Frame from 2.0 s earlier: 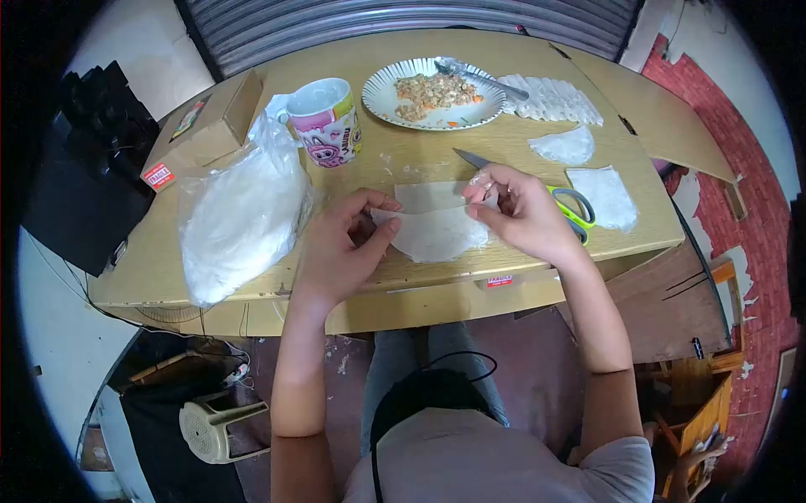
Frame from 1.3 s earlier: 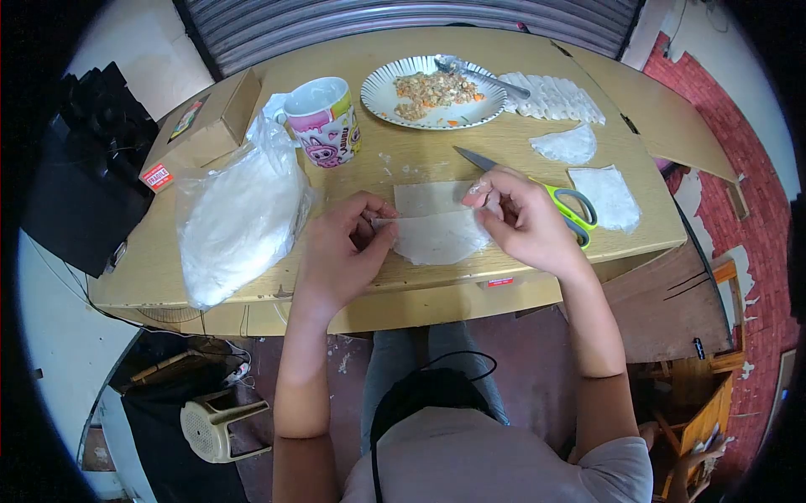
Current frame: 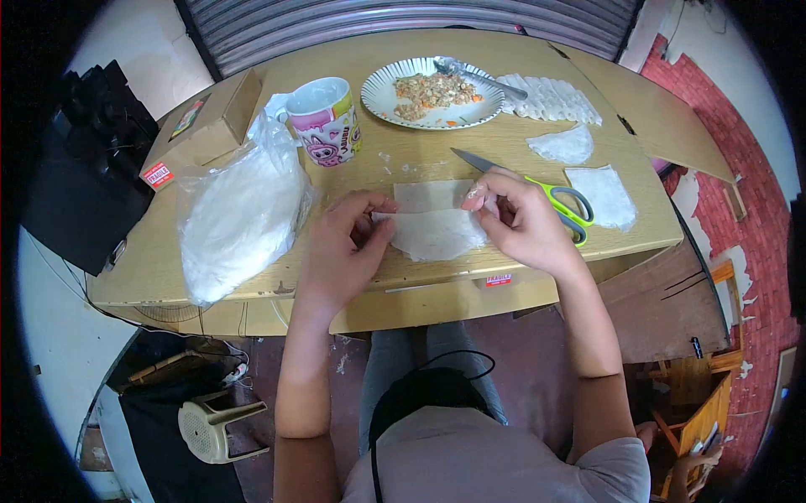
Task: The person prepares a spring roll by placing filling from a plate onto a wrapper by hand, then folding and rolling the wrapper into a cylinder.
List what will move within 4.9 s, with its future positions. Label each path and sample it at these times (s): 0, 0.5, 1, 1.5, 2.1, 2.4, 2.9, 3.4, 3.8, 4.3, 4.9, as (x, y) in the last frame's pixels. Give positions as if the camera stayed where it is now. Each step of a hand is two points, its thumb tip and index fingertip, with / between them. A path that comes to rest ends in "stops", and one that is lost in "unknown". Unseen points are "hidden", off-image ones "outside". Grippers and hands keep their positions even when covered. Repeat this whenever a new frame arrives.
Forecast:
half-round white wrapper piece: (436, 233) (452, 226) (438, 222) (439, 235) stops
left hand: (387, 226)/(386, 214) (389, 245)/(398, 220) (381, 224)/(372, 207) (387, 240)/(384, 219) (390, 244)/(386, 221) (392, 246)/(386, 224) (424, 259)/(425, 221) (417, 263)/(415, 225) (417, 264)/(415, 229) (418, 270)/(425, 257) (418, 275)/(425, 260)
right hand: (483, 214)/(473, 208) (516, 226)/(507, 209) (480, 230)/(495, 223) (485, 242)/(513, 246) (495, 244)/(505, 218) (484, 249)/(480, 236) (481, 249)/(461, 235) (483, 247)/(461, 235) (482, 246)/(461, 234) (482, 242)/(458, 234) (439, 121)/(424, 97)

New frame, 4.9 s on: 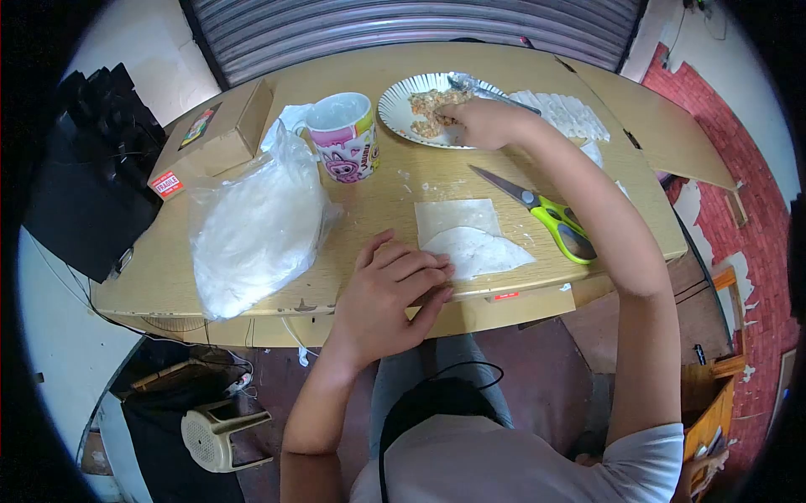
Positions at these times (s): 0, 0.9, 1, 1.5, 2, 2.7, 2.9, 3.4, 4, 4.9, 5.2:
large clump of meat and carrot filling: hidden hidden hidden (444, 141) (443, 120) (461, 252) (463, 253) stops
left hand: (441, 293)/(447, 278) (440, 294)/(449, 276) (439, 294)/(448, 277) (439, 293)/(448, 277) (439, 293)/(448, 277) (433, 285)/(435, 267) (432, 281)/(432, 253) (428, 271)/(427, 242) (440, 266)/(443, 250) (435, 267)/(434, 251) (438, 271)/(432, 242)
right hand: (455, 138)/(440, 114) (432, 129)/(407, 119) (432, 136)/(412, 131) (444, 149)/(432, 145) (444, 102)/(432, 108) (472, 263)/(469, 235) (476, 268)/(470, 235) (481, 260)/(476, 240) (483, 269)/(477, 239) (476, 264)/(467, 246) (485, 226)/(470, 217)

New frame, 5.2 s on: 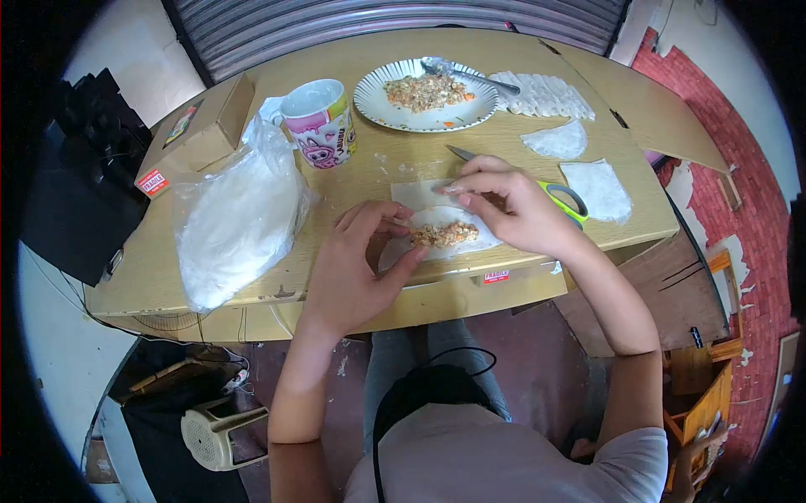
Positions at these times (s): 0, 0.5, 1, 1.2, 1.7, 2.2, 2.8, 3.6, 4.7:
right hand: (463, 204)/(447, 196) (477, 208)/(445, 209) (471, 228)/(464, 219) (467, 244)/(458, 226) (466, 248)/(456, 224) (470, 238)/(464, 225) (463, 227)/(463, 218) (450, 250)/(445, 225) (464, 245)/(448, 225)

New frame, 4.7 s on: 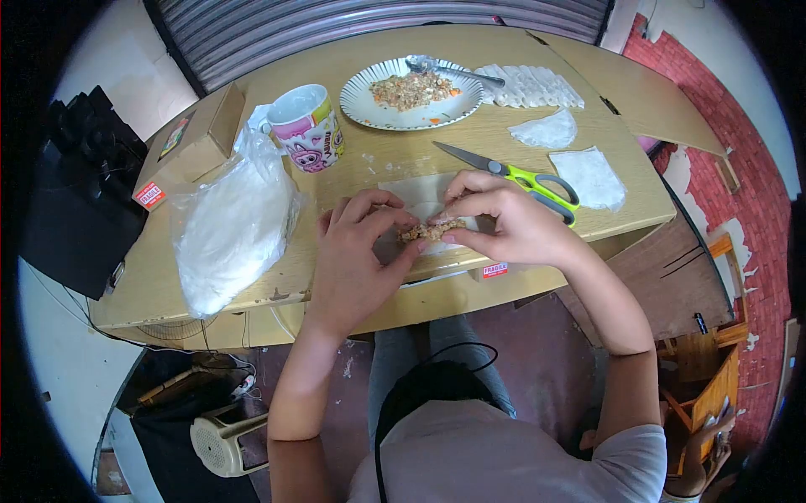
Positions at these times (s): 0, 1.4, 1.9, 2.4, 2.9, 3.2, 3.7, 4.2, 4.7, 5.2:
small pinch of filling: hidden hidden hidden (443, 90) (446, 84) (434, 133) (407, 226) hidden hidden hidden
left hand: (418, 247)/(408, 224) (400, 253)/(392, 222) (393, 236)/(389, 213) (370, 238)/(385, 227) (370, 238)/(388, 230) (371, 232)/(386, 222) (376, 230)/(386, 221) (391, 236)/(392, 223) (388, 243)/(387, 219) (405, 258)/(396, 221)
right hand: (452, 240)/(436, 221) (464, 234)/(455, 217) (447, 88)/(444, 77) (449, 100)/(442, 91) (452, 81)/(450, 77) (441, 129)/(434, 129) (430, 224)/(415, 217) (447, 227)/(426, 226) (426, 247)/(416, 223) (430, 247)/(420, 222)

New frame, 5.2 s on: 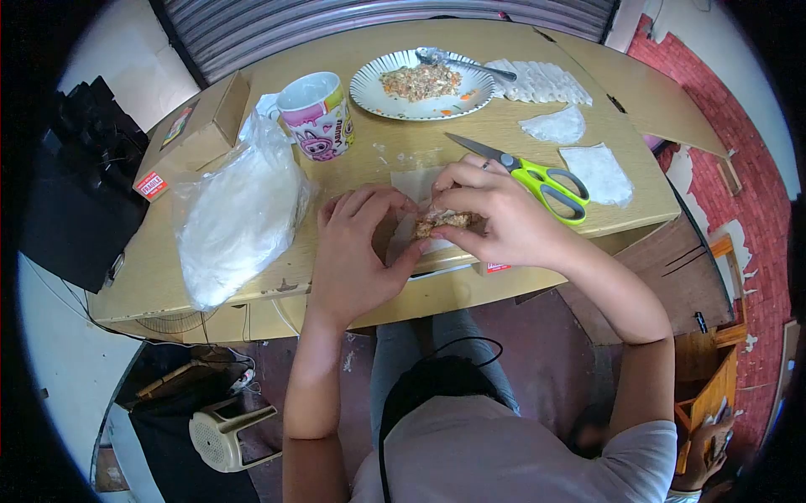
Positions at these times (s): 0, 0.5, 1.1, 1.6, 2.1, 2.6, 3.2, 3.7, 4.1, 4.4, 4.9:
small pinch of filling: hidden hidden hidden hidden hidden hidden hidden hidden (450, 82) (456, 72) (465, 196)
left hand: (417, 248)/(409, 211) (417, 244)/(403, 203) (417, 245)/(406, 218) (412, 243)/(409, 228) (422, 244)/(417, 224) (425, 244)/(420, 215) (437, 231)/(429, 212) (437, 235)/(427, 204) (435, 234)/(426, 208) (433, 235)/(428, 205) (435, 239)/(429, 202)
right hand: (444, 238)/(434, 213) (442, 236)/(430, 214) (446, 235)/(435, 215) (456, 230)/(444, 223) (460, 231)/(447, 216) (464, 230)/(457, 209) (482, 189)/(479, 175) (445, 95)/(446, 89) (455, 92)/(453, 82) (463, 62)/(457, 62) (472, 198)/(464, 194)

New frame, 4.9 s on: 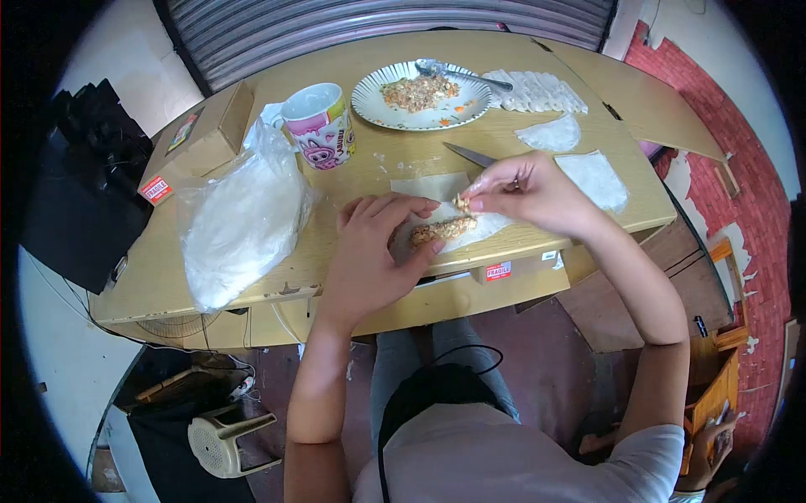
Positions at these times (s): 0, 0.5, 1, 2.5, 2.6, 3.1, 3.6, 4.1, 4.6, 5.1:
small pinch of filling: (462, 202) (456, 219) hidden hidden hidden hidden hidden hidden hidden hidden
left hand: (434, 245)/(428, 209) (437, 247)/(435, 207) (440, 250)/(440, 210) stops
right hand: (469, 204)/(462, 201) (470, 220)/(463, 210) (475, 217)/(467, 206) (477, 124)/(471, 116) (467, 91)/(464, 83) (463, 123)/(455, 121) (465, 159)/(460, 152) (472, 102)/(464, 99) (471, 149)/(462, 139) (465, 161)/(459, 158)

